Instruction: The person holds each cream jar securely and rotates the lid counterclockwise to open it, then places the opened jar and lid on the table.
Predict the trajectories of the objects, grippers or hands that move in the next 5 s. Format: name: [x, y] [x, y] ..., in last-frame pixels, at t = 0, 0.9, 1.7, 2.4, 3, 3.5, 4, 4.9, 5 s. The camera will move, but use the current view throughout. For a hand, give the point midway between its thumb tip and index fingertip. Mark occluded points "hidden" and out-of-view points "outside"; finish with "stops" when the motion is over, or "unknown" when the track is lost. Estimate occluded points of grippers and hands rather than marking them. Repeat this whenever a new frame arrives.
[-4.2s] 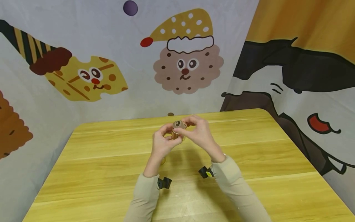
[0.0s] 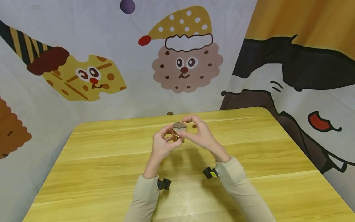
gold jar lid with white lining: [180, 128] [179, 128] [180, 128] [180, 128] [184, 126] [190, 126] [194, 127] [204, 128] [205, 128]
right hand: [181, 127] [182, 129] [180, 130] [181, 129] [185, 127] [190, 127] [196, 128] [204, 129] [206, 129]

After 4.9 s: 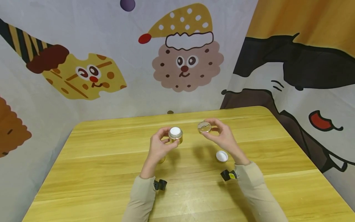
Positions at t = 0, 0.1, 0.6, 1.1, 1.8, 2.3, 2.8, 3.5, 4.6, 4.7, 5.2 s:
gold jar lid with white lining: [204, 127] [205, 127] [210, 132] [211, 133] [212, 133] [212, 135] [210, 139] [207, 146] [206, 151] stops
right hand: [205, 128] [206, 128] [211, 131] [212, 133] [212, 133] [211, 136] [208, 140] [205, 148] [204, 155] stops

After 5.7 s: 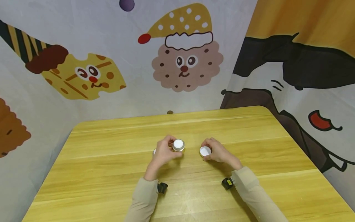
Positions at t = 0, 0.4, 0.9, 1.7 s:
gold cream jar: [179, 146] [180, 152] stops
left hand: [180, 148] [182, 153] [182, 156] [182, 156]

